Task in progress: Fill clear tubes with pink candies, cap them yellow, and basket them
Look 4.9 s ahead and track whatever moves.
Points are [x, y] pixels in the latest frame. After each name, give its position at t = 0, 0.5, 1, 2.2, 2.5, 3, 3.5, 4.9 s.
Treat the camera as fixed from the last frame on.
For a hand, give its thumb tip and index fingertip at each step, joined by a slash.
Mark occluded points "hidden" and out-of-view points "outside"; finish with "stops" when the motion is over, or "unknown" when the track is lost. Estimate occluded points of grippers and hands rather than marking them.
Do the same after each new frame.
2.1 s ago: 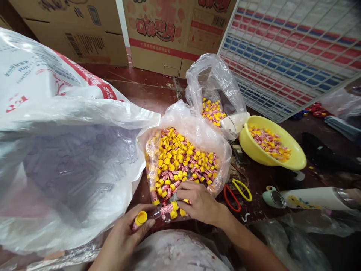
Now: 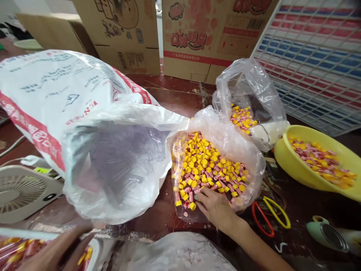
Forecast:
clear plastic tube: hidden [139, 203] [181, 215] [147, 209] [177, 217] [172, 212] hidden [155, 222]
pink candy with yellow cap: hidden [196, 200] [179, 202] [150, 205] [179, 212] [172, 206] [134, 179] [155, 216]
clear plastic tube: hidden hidden hidden [162, 197] [190, 217] [182, 215] hidden [165, 218]
pink candy with yellow cap: hidden hidden hidden hidden [196, 203] [180, 206] hidden [165, 211]
right hand: [199, 202]/[198, 203] [201, 199]/[203, 196] [172, 228]/[178, 197] [206, 191]/[207, 191] [199, 200]/[198, 198] [175, 233]/[179, 199] [201, 194]/[200, 193] [175, 246]/[179, 192]

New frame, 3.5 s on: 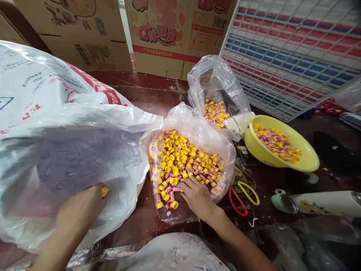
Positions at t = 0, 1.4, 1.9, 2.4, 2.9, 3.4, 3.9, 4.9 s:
pink candy with yellow cap: [104, 191] [128, 229] hidden hidden hidden hidden hidden hidden
clear plastic tube: hidden hidden hidden hidden [129, 198] [156, 229] [140, 227] [110, 223]
pink candy with yellow cap: hidden hidden hidden hidden [172, 196] [155, 209] [111, 179] [113, 214]
left hand: [107, 193]/[103, 198] [147, 229]/[151, 223] unknown
right hand: [182, 192]/[180, 192] [151, 256]/[153, 197] [171, 197]/[171, 199] [164, 205]/[161, 207] [177, 194]/[175, 191] [148, 252]/[151, 206] [166, 203]/[172, 183] [171, 182]/[171, 183]

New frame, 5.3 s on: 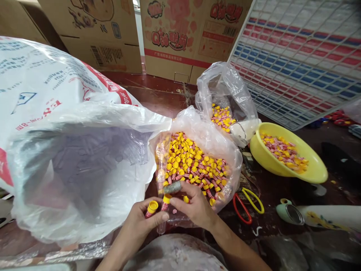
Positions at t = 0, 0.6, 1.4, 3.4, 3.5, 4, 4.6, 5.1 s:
clear plastic tube: [149, 214] [134, 213] hidden hidden hidden hidden hidden hidden
pink candy with yellow cap: [152, 207] [134, 204] [128, 172] hidden hidden hidden hidden hidden
clear plastic tube: [162, 221] [145, 215] hidden hidden hidden hidden hidden hidden
pink candy with yellow cap: [166, 202] [145, 206] hidden hidden hidden hidden hidden hidden
clear plastic tube: hidden hidden hidden hidden hidden [150, 223] [159, 201] [142, 210]
pink candy with yellow cap: hidden hidden hidden hidden hidden [160, 216] [160, 194] [129, 167]
left hand: [172, 215]/[169, 210] [158, 211]/[153, 207] [122, 167]/[129, 167] unknown
right hand: [171, 197]/[167, 194] [154, 250]/[157, 193] [192, 184]/[189, 189] [184, 188]/[181, 192] [184, 188]/[181, 193] [165, 204]/[166, 212] [154, 229]/[162, 184] [179, 192]/[178, 193]

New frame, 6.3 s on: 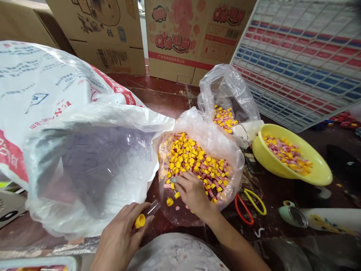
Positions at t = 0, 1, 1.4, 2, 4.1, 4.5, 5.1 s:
yellow-capped candy tube: hidden hidden hidden hidden [99, 201] [119, 188] [139, 211]
right hand: [175, 184]/[175, 190] [175, 181]/[174, 184] [173, 180]/[169, 186] [191, 189]/[191, 193] [176, 181]/[176, 181] [180, 182]/[181, 187] [152, 219]/[153, 200]

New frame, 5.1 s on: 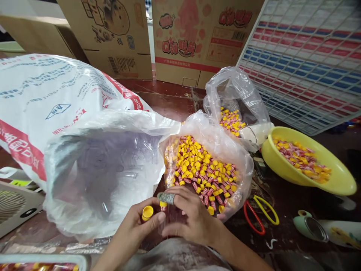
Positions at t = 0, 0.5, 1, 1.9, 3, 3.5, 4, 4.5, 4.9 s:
yellow-capped candy tube: [147, 215] [131, 204] [137, 213] [149, 232] hidden hidden hidden hidden hidden
yellow-capped candy tube: [163, 211] [137, 197] [145, 206] [159, 223] hidden hidden hidden hidden hidden
clear plastic tube: hidden hidden hidden hidden hidden [136, 188] [166, 213] [166, 216] [167, 219]
pink candy with yellow cap: hidden hidden hidden hidden hidden [198, 193] [167, 200] [138, 190] [118, 182]
left hand: [167, 211]/[166, 214] [135, 206]/[138, 206] unknown
right hand: [159, 224]/[160, 204] [177, 207]/[182, 181] [184, 182]/[181, 186] [164, 222]/[175, 220] [209, 201]/[206, 200] [199, 193]/[202, 192] [163, 225]/[166, 197] [180, 204]/[186, 174] [199, 192]/[195, 192]

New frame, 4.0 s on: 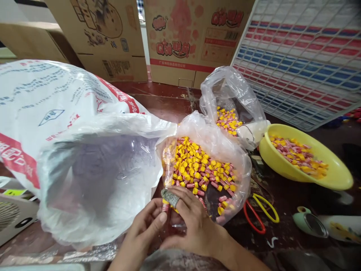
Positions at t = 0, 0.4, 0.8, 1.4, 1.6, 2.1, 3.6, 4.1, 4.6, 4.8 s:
clear plastic tube: [164, 217] [165, 220] [166, 222] [167, 226] [166, 222] [149, 226] [144, 221] hidden hidden hidden
pink candy with yellow cap: [165, 203] [136, 194] [117, 187] [169, 219] [167, 215] [149, 217] [143, 213] hidden hidden hidden
clear plastic tube: hidden hidden hidden [181, 220] [180, 226] [159, 226] [154, 216] hidden hidden hidden
pink candy with yellow cap: hidden hidden hidden [189, 203] [184, 209] [159, 218] [153, 208] hidden hidden hidden
left hand: [169, 210]/[172, 209] [139, 201]/[141, 196] [115, 184]/[121, 183] [188, 224]/[186, 220] [187, 218]/[185, 220] [173, 223]/[164, 222] [164, 210]/[160, 211] unknown
right hand: [162, 229]/[164, 200] [180, 207]/[184, 176] [198, 193]/[195, 194] [193, 200]/[190, 195] [184, 217]/[181, 209] [178, 223]/[183, 194] [149, 247]/[156, 208] [196, 188]/[194, 188] [193, 188]/[194, 189] [196, 190]/[202, 194]

